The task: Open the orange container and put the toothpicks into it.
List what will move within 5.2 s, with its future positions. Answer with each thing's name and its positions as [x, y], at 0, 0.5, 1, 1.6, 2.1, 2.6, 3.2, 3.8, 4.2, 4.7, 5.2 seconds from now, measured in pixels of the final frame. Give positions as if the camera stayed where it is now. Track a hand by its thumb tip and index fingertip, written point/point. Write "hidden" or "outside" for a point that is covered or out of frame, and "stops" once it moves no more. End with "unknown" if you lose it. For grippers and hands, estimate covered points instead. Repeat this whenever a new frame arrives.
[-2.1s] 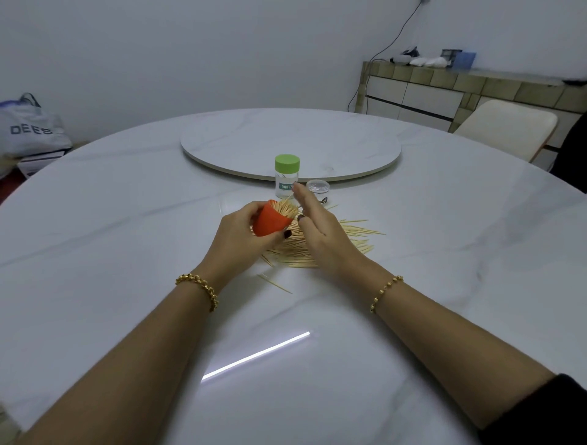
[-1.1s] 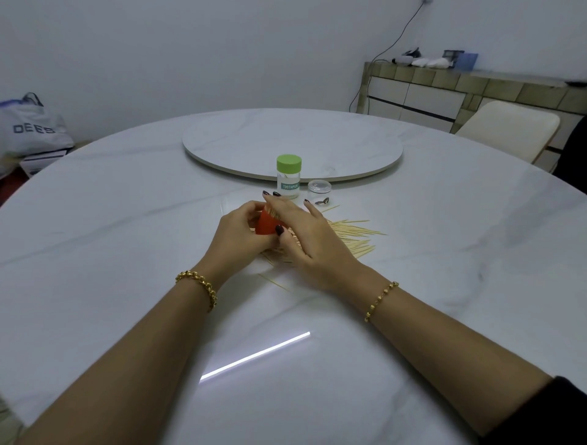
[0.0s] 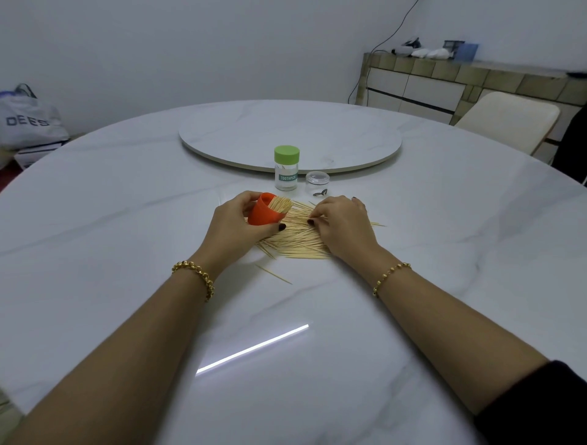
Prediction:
small bunch of toothpicks: hidden [310, 192] [284, 203] hidden hidden hidden hidden hidden hidden hidden hidden
small bunch of toothpicks: hidden hidden hidden hidden hidden hidden hidden [300, 196] [295, 197] [285, 204] hidden
right hand: [312, 213]/[308, 215] [329, 195]/[319, 196] [321, 203]/[299, 197] [321, 211]/[294, 180] [313, 215]/[291, 187] [303, 217]/[301, 215] [307, 215]/[306, 213] [320, 197]/[311, 198] [320, 198]/[309, 195] [316, 213]/[291, 196] [316, 218]/[283, 178]

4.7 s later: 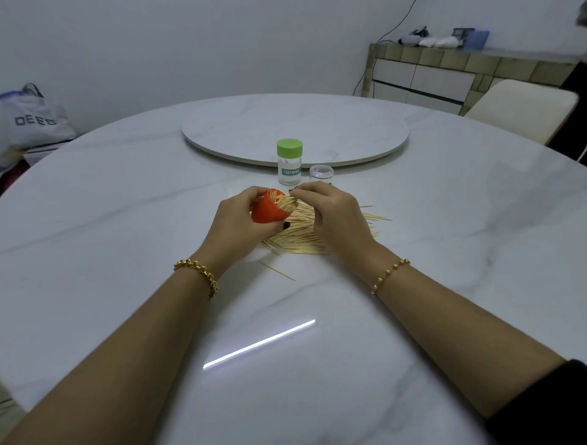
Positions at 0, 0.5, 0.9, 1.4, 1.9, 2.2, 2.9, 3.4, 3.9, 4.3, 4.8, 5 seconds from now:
right hand: [319, 208]/[293, 191] [320, 213]/[285, 172] [311, 195]/[303, 168] [289, 207]/[278, 170] [295, 201]/[292, 174] [291, 205]/[287, 174] [284, 204]/[281, 194] [308, 186]/[300, 182] [284, 208]/[285, 171] [291, 202]/[292, 175] [306, 214]/[304, 211] [309, 212]/[308, 211]

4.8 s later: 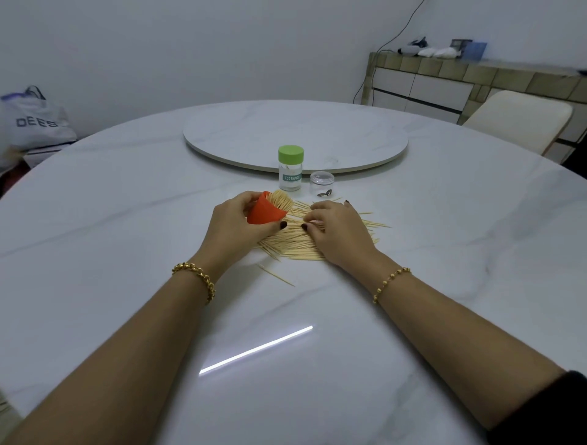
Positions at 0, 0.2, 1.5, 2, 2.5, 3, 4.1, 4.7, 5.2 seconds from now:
left hand: [285, 222]/[268, 193] [286, 224]/[269, 194] [289, 227]/[274, 196] [290, 228]/[274, 195] [291, 229]/[275, 197] [292, 229]/[278, 197] [292, 226]/[282, 196] [287, 221]/[275, 193] [292, 226]/[282, 198]
right hand: [306, 220]/[304, 217] [310, 218]/[308, 217] [323, 201]/[310, 198] [333, 207]/[310, 195] [322, 202]/[299, 196] [313, 208]/[297, 198] [313, 206]/[299, 174] [296, 212]/[287, 178] [298, 206]/[286, 188]

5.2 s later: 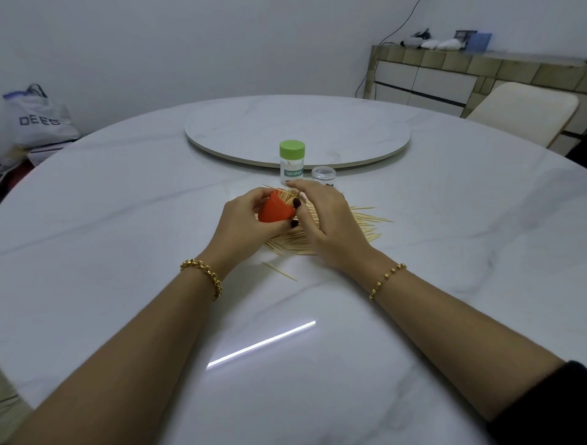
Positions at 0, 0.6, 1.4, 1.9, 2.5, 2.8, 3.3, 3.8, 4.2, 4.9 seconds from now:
small bunch of toothpicks: hidden hidden hidden hidden hidden hidden hidden hidden [326, 216] [332, 195]
right hand: [300, 201]/[288, 183] [300, 201]/[296, 198] [311, 191]/[308, 188] [335, 189]/[320, 183] [311, 195]/[300, 168] [291, 207]/[280, 175] [350, 203]/[346, 188] [339, 222]/[331, 214] [342, 216]/[338, 216] [351, 198]/[341, 202]

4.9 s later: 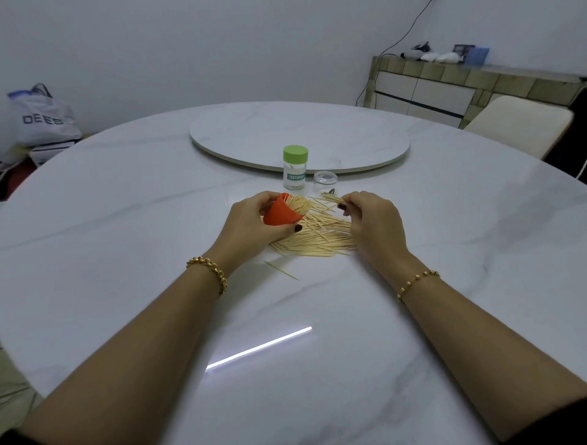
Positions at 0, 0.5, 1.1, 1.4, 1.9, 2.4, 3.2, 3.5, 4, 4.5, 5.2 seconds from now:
orange toothpick container: [282, 212] [284, 213] [286, 213] [285, 214] [283, 212] [286, 213] [284, 206] [285, 209] [278, 210] [268, 205] [272, 205]
small bunch of toothpicks: [334, 198] [315, 200] [304, 202] [300, 203] hidden hidden hidden hidden hidden hidden hidden
left hand: [300, 225]/[287, 193] [302, 229]/[291, 195] [304, 229]/[292, 195] [302, 229]/[291, 195] [301, 227]/[291, 195] [304, 225]/[299, 197] [300, 218]/[295, 194] [306, 223]/[296, 194] [295, 223]/[286, 196] [286, 218]/[270, 190] [292, 212]/[275, 185]
right hand: [352, 202]/[342, 206] [344, 202]/[331, 196] [342, 209]/[315, 198] [336, 210]/[310, 196] [337, 214]/[313, 174] [305, 214]/[299, 177] [307, 213]/[297, 180] [316, 207]/[312, 178] [311, 213]/[297, 189] [316, 226]/[317, 209] [322, 200]/[326, 176]

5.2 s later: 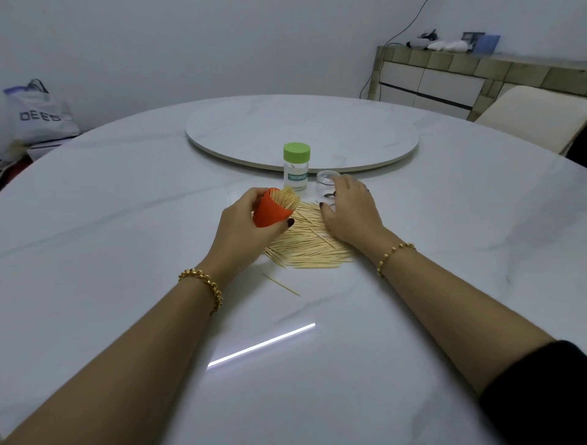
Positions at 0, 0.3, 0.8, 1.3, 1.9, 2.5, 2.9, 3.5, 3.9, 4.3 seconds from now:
orange toothpick container: [271, 210] [277, 212] [279, 214] [297, 217] [303, 221] [298, 219] [302, 220] [304, 227] [314, 226] [316, 223]
clear plastic lid: [327, 184] [324, 180] [336, 178] [350, 196] [339, 203] [323, 206] [323, 208] [317, 214] [329, 210] [336, 209]
left hand: [292, 218]/[274, 188] [297, 220]/[280, 191] [301, 221]/[284, 192] [318, 225]/[304, 196] [321, 236]/[313, 202] [321, 236]/[312, 206] [322, 238]/[314, 210] [315, 230]/[321, 219] [318, 226]/[326, 222] [318, 236]/[324, 217]
right hand: [325, 203]/[330, 176] [321, 187]/[322, 171] [325, 179]/[331, 165] [351, 191]/[352, 177] [333, 202]/[337, 180] [324, 201]/[323, 177] [325, 202]/[320, 177] [320, 199]/[313, 176] [332, 200]/[316, 176] [329, 196]/[325, 176]

